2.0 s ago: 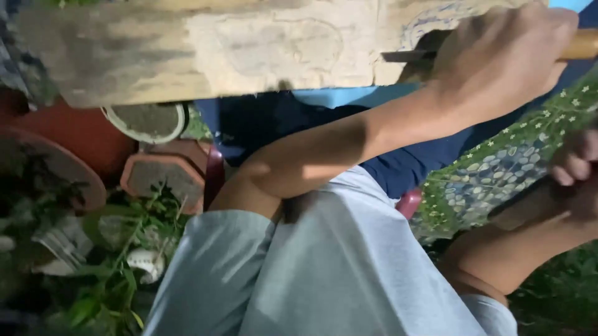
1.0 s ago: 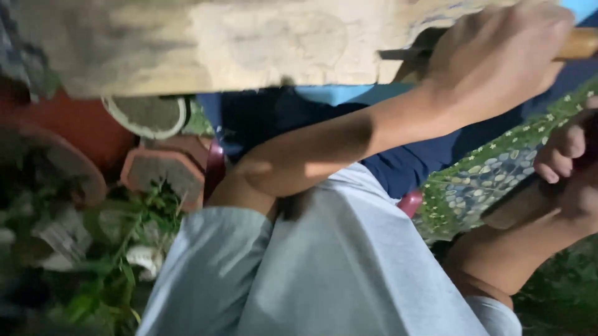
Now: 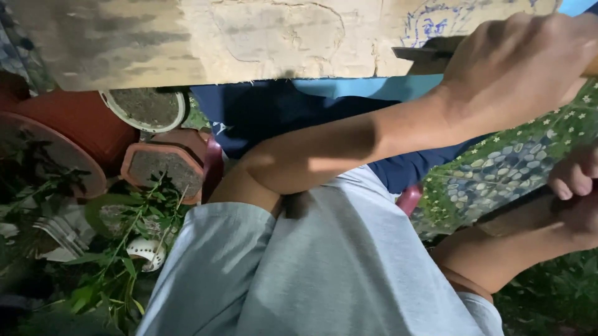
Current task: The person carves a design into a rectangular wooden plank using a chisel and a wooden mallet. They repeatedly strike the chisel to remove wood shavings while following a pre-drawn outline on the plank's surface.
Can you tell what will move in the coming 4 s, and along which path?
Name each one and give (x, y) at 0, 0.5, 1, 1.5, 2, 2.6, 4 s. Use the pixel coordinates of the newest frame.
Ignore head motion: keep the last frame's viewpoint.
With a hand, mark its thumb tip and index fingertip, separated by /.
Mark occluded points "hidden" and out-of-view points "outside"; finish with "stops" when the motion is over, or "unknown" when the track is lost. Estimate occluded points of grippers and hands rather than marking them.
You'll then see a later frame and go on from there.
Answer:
wood-handled chisel: (508, 58) (503, 58) (501, 57) (503, 55) (492, 56) (501, 74) (508, 79)
dark wooden mallet: (565, 194) (570, 193) (565, 188) (566, 189) (561, 185) (557, 190) (568, 225)
left hand: (577, 46)/(581, 62) (574, 39)/outside (559, 40)/(582, 38) (568, 40)/(564, 67) (557, 47)/(564, 38) (550, 68)/(540, 84) (577, 86)/(559, 87)
right hand: outside/(597, 173) outside/(595, 169) outside/(592, 165) outside (597, 149)/(594, 161) (595, 151)/(575, 130) (594, 199)/(588, 201)

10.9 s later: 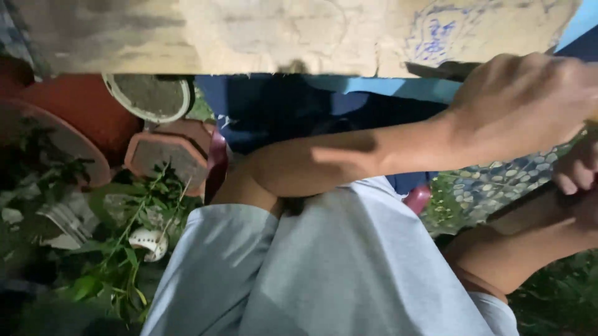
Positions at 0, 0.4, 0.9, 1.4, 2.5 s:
wood-handled chisel: (519, 91) (510, 80) (506, 92) (501, 95) (483, 115)
dark wooden mallet: (568, 195) (563, 202) (559, 229) (547, 214) (524, 201)
left hand: (570, 80)/outside (571, 85)/(570, 99) (567, 102)/(552, 106) (559, 108)/(584, 93) (545, 127)/(526, 148)
right hand: outside outside/(570, 176) (597, 209)/(586, 183) (590, 188)/(565, 200) (541, 181)/(526, 176)

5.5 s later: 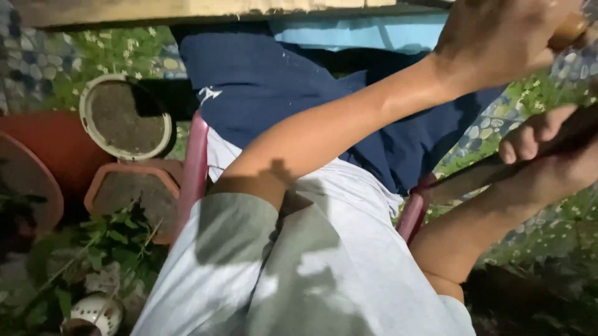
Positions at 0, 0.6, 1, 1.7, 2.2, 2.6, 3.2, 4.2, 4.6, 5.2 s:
wood-handled chisel: hidden hidden (504, 18) (497, 15) (493, 13) (483, 20) (486, 20) (477, 28) (481, 18) (471, 25)
dark wooden mallet: (556, 147) (553, 147) (547, 144) (564, 116) outside outside outside outside outside (589, 94)
right hand: (597, 124)/(542, 132) (589, 122)/(554, 117) (579, 111)/(549, 122) outside/(565, 79) outside outside outside outside/(590, 79) outside/(592, 71) outside/(568, 81)

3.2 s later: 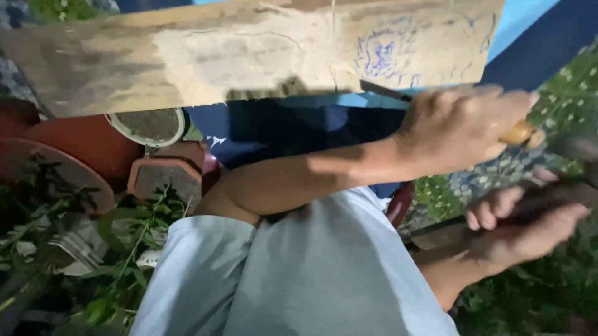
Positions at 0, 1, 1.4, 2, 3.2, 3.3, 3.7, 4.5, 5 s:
wood-handled chisel: (448, 111) (441, 115) (441, 114) (437, 108) (437, 107) (440, 103) (434, 107) (430, 105) (428, 101)
dark wooden mallet: (540, 203) (537, 203) (529, 201) (521, 192) (528, 189) (529, 193) (518, 188) (515, 188) (509, 186)
left hand: (502, 126)/(515, 111) (498, 118)/(512, 110) (487, 108)/(509, 112) (498, 110)/(512, 102) (492, 105)/(509, 97) (494, 104)/(511, 95) (501, 106)/(509, 94) (497, 104)/(507, 90) (495, 100)/(501, 90)
right hand: (571, 218)/(538, 175) (567, 215)/(528, 177) (563, 213)/(528, 174) (555, 201)/(515, 168) (554, 193)/(522, 158) (555, 196)/(529, 157) (547, 189)/(513, 154) (543, 192)/(505, 159) (536, 189)/(502, 156)

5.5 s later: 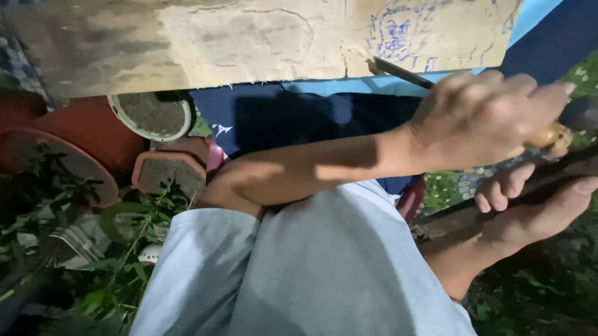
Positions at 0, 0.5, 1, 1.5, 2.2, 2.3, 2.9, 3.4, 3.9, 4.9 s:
wood-handled chisel: (469, 103) (457, 97) (455, 97) (458, 93) (464, 89) (456, 86) (455, 87) (453, 82) stops
dark wooden mallet: (542, 187) (543, 190) (542, 195) (546, 195) (542, 188) (539, 179) (544, 181) (537, 171) (534, 167) (542, 176)
left hand: (554, 109)/(556, 91) (527, 93)/(548, 80) (517, 86)/(545, 76) (524, 92)/(544, 76) (530, 77)/(553, 61) (524, 80)/(546, 61) (522, 79)/(540, 62) (524, 72)/(539, 57) (530, 73)/(533, 55) (529, 75)/(530, 53)
right hand: (576, 189)/(529, 165) (578, 194)/(545, 155) (579, 199)/(544, 156) (579, 200)/(547, 159) (573, 178)/(530, 178) (572, 181)/(542, 145) (573, 180)/(542, 162) (571, 164)/(546, 133) (574, 157)/(549, 129) (571, 155)/(557, 128)

